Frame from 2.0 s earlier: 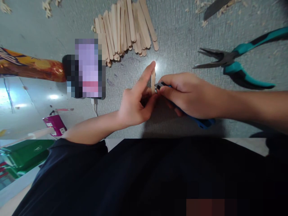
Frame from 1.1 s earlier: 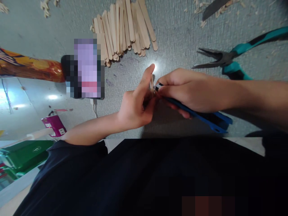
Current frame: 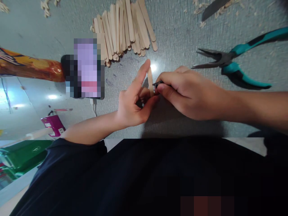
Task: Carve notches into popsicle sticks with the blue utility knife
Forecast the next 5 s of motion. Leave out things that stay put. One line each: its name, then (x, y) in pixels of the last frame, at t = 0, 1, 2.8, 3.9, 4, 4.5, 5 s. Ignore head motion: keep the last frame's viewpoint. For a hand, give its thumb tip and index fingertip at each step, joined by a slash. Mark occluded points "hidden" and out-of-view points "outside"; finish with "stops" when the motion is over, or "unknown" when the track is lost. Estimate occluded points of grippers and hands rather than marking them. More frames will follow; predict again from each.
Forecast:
blue utility knife: (158, 86) (185, 113) (179, 108) (175, 102) (175, 102) (186, 112) (189, 111)
right hand: (157, 88)/(168, 96) (156, 92)/(162, 102) (154, 85)/(168, 102) (158, 87)/(167, 95) (158, 87)/(167, 97) (159, 90)/(166, 101) (144, 89)/(171, 107)

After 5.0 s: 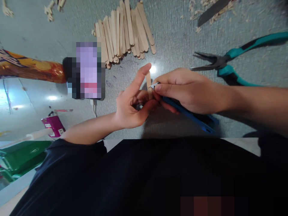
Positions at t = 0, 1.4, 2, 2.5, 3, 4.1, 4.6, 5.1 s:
wooden popsicle stick: (149, 84) (150, 84) (152, 82) (157, 84) (157, 89) (155, 91) stops
blue utility knife: (185, 112) (181, 110) (177, 89) (181, 83) (168, 92) (165, 93) (163, 95) (163, 94)
left hand: (159, 103)/(153, 64) (159, 102)/(150, 63) (157, 95)/(151, 68) (150, 88)/(149, 97) (147, 94)/(143, 100) (148, 95)/(143, 101) (149, 97)/(143, 102) (148, 94)/(141, 104)
right hand: (143, 90)/(169, 108) (154, 93)/(167, 106) (158, 81)/(166, 83) (164, 90)/(161, 79) (164, 96)/(174, 92) (162, 96)/(172, 90) (162, 96)/(170, 92) (163, 95)/(168, 92)

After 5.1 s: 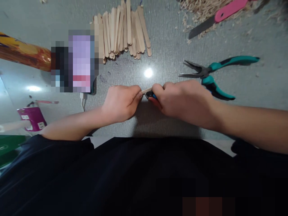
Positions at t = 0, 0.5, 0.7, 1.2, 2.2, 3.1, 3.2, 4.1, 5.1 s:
wooden popsicle stick: (147, 91) (147, 85) (147, 84) (147, 84) (149, 81) (148, 82) (149, 81) (148, 81) (144, 78)
blue utility knife: (154, 95) (159, 91) (159, 90) (160, 90) (161, 90) (162, 89) (162, 89) (162, 89) (167, 81)
left hand: (141, 94)/(133, 103) (140, 87)/(133, 99) (141, 86)/(134, 99) (140, 86)/(136, 99) (143, 86)/(141, 98) (147, 86)/(142, 98) (146, 87)/(142, 98) (143, 86)/(143, 97) (143, 82)/(141, 95)
right hand: (154, 95)/(160, 94) (153, 94)/(162, 88) (152, 92)/(162, 86) (153, 92)/(161, 87) (151, 93)/(159, 86) (153, 92)/(158, 87) (153, 90)/(158, 84) (153, 91)/(160, 85) (150, 85)/(157, 85)

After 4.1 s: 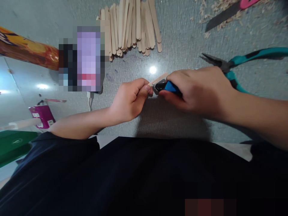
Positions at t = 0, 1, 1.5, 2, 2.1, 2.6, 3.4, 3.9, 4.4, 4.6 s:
wooden popsicle stick: (158, 80) (153, 77) (158, 80) (156, 86) (155, 87) (155, 85) (155, 84) (156, 86) (155, 91) (154, 91)
blue utility knife: (171, 88) (180, 79) (181, 89) (183, 104) (180, 73) (172, 82) (167, 82) (169, 87) (166, 91) (166, 92)
left hand: (152, 85)/(151, 96) (153, 81)/(149, 95) (151, 87)/(145, 98) unknown
right hand: (162, 90)/(168, 84) (161, 84)/(167, 83) unknown

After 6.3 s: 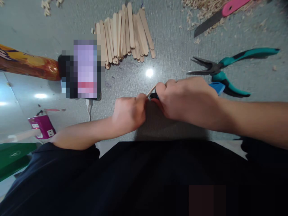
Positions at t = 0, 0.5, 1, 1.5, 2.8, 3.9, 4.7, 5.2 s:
blue utility knife: (182, 92) (182, 93) (181, 92) (181, 89) (165, 90) (182, 86) (181, 93) (182, 92)
left hand: (140, 103)/(140, 105) (139, 102)/(139, 105) (138, 101)/(139, 105) (144, 95)/(142, 99) (144, 94)/(143, 100) (146, 95)/(142, 101) (139, 101)/(140, 103) (139, 101)/(140, 103)
right hand: (158, 96)/(165, 96) (158, 95)/(164, 95) (156, 95)/(161, 95) (157, 95)/(164, 91) (158, 95)/(168, 89) (156, 96)/(164, 89) (155, 94)/(162, 94) (154, 93)/(161, 92)

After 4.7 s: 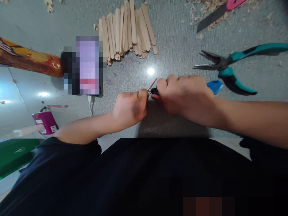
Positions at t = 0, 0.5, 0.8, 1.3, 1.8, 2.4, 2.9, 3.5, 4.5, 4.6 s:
wooden popsicle stick: (152, 85) (150, 83) (150, 83) (150, 85) (153, 87) (153, 78) (151, 90) (154, 89) stops
blue utility knife: (182, 89) (184, 88) (183, 88) (182, 81) (163, 87) (172, 88) (176, 87) (166, 93) (186, 89) (187, 89)
teal-handled pliers: (225, 62) (225, 62) (225, 62) (225, 62) (225, 62) (230, 54) stops
left hand: (140, 98)/(141, 100) (140, 98)/(141, 100) (140, 99)/(141, 102) (146, 90)/(141, 96) (146, 91)/(143, 96) (159, 87)/(151, 94) (158, 93)/(146, 97) (144, 91)/(142, 95) (148, 93)/(143, 99) (148, 93)/(143, 99)
right hand: (156, 90)/(163, 91) (155, 89)/(162, 89) (155, 88)/(160, 90) (155, 90)/(162, 85) (160, 92)/(166, 86) (157, 90)/(150, 86) (163, 93)/(157, 90) (163, 93)/(169, 90) (162, 93)/(172, 91) (162, 93)/(172, 91)

